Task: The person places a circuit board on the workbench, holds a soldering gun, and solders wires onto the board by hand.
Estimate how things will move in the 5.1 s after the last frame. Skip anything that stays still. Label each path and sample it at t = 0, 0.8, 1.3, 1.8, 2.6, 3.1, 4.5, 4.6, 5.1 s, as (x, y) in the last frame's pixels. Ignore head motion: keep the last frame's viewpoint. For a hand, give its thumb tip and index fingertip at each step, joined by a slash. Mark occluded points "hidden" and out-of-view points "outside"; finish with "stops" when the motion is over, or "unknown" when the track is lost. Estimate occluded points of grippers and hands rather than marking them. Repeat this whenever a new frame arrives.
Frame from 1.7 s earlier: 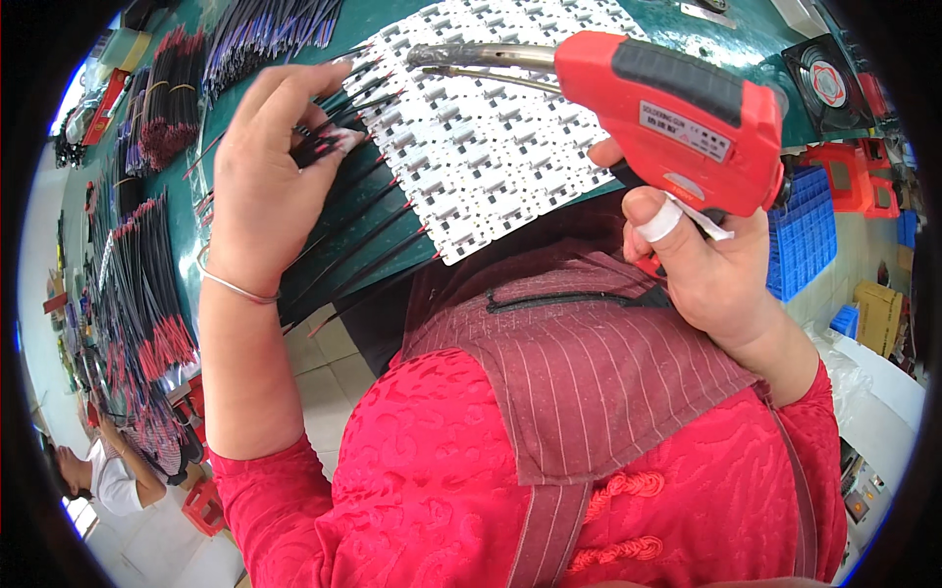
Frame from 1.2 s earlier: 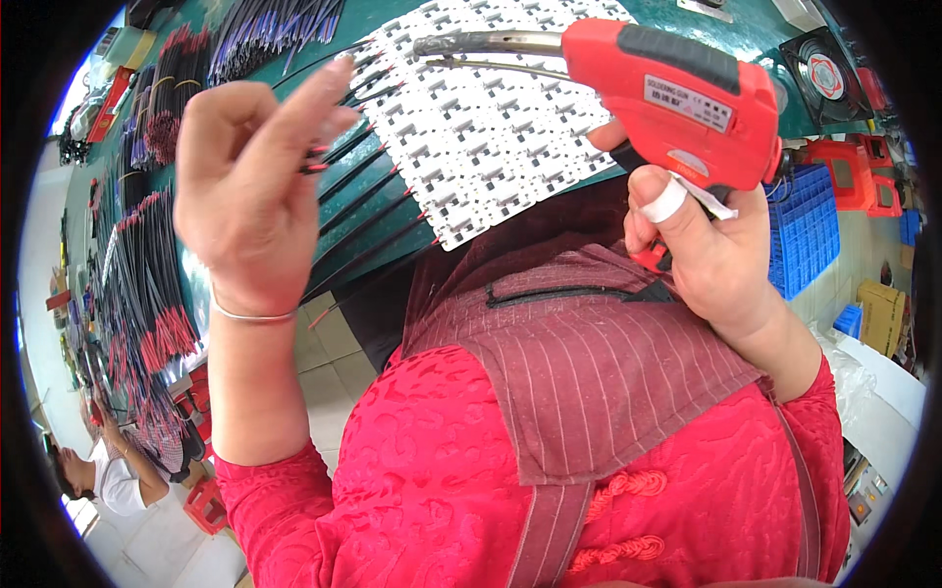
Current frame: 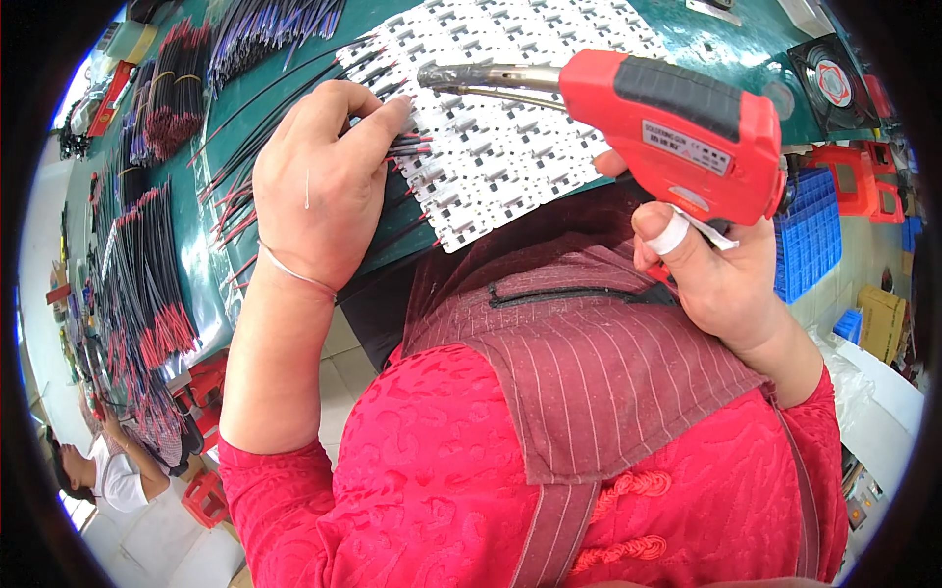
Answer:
red soldering gun: (670, 129) (660, 131) (680, 133) (680, 137) (670, 144) (698, 140) (706, 152) (698, 155) (694, 167)
bunch of black wires with red tips: (247, 176) (256, 183) (258, 185) (248, 192) (248, 194) (243, 197) (245, 204) (244, 202) (261, 218)
left hand: (360, 150)/(405, 102) (369, 155)/(412, 109) (381, 152)/(410, 117) (348, 140)/(402, 105) (353, 135)/(403, 108) (343, 139)/(404, 101) (359, 163)/(398, 120) (364, 166)/(405, 122) (386, 172)/(419, 132)
right hand: (637, 220)/(632, 157) (637, 220)/(628, 181) (650, 219)/(639, 169) (648, 227)/(640, 185) (644, 229)/(637, 195) (659, 226)/(651, 178) (667, 237)/(660, 176) (660, 236)/(655, 177) (655, 257)/(655, 196)

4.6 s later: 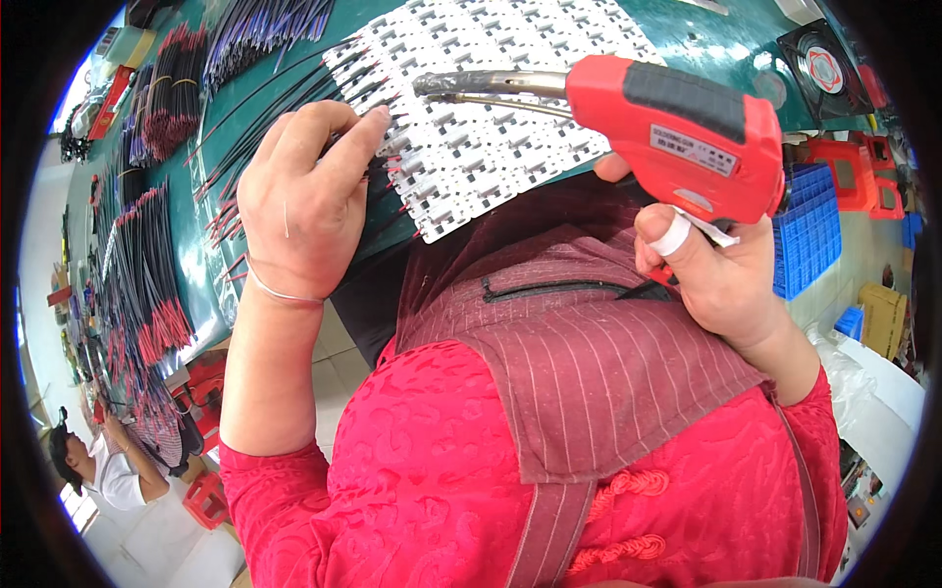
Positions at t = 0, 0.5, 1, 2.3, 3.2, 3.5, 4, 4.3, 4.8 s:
red soldering gun: (674, 132) (672, 145) (663, 146) (674, 142) (662, 149) (661, 149) (682, 146) (690, 147) (691, 145)
bunch of black wires with red tips: (233, 194) (248, 210) (250, 211) (250, 211) (250, 214) (252, 213) (252, 215) (364, 213) (361, 211)
left hand: (347, 159)/(384, 114) (368, 164)/(399, 124) (370, 170)/(399, 130) (367, 159)/(402, 121) (366, 156)/(402, 128) (368, 154)/(403, 128) (367, 156)/(401, 131) (360, 169)/(402, 125) (374, 168)/(374, 129)
right hand: (638, 216)/(631, 157) (636, 239)/(633, 177) (637, 233)/(625, 184) (636, 224)/(631, 160) (638, 234)/(625, 191) (630, 238)/(627, 191) (646, 231)/(643, 173) stops

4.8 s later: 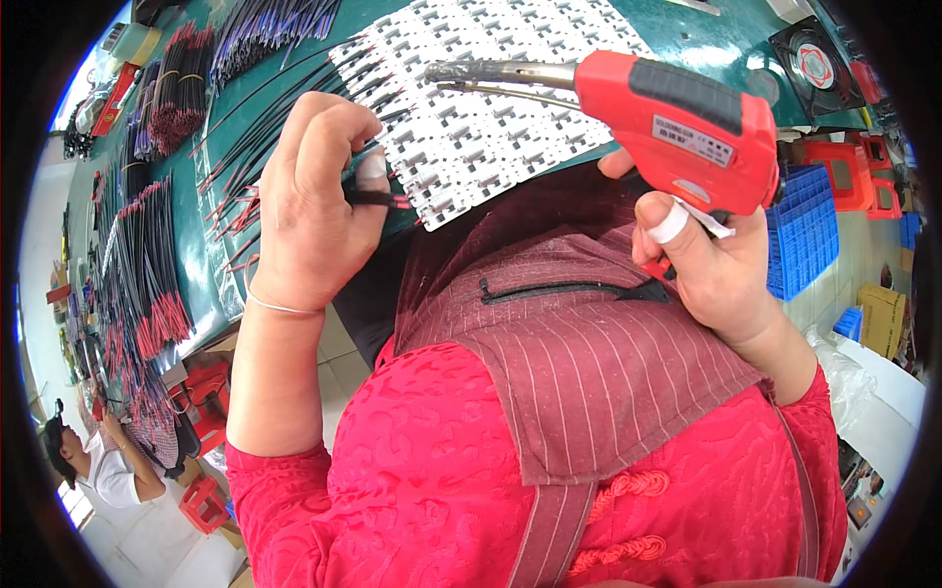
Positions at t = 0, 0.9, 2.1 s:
red soldering gun: (677, 126) (677, 128) (690, 155)
bunch of black wires with red tips: (361, 197) (252, 195) (253, 200)
left hand: (374, 157)/(375, 117) (374, 155)/(393, 131) (369, 162)/(391, 134)
right hand: (641, 207)/(636, 153) (641, 212)/(635, 152) (654, 234)/(648, 176)

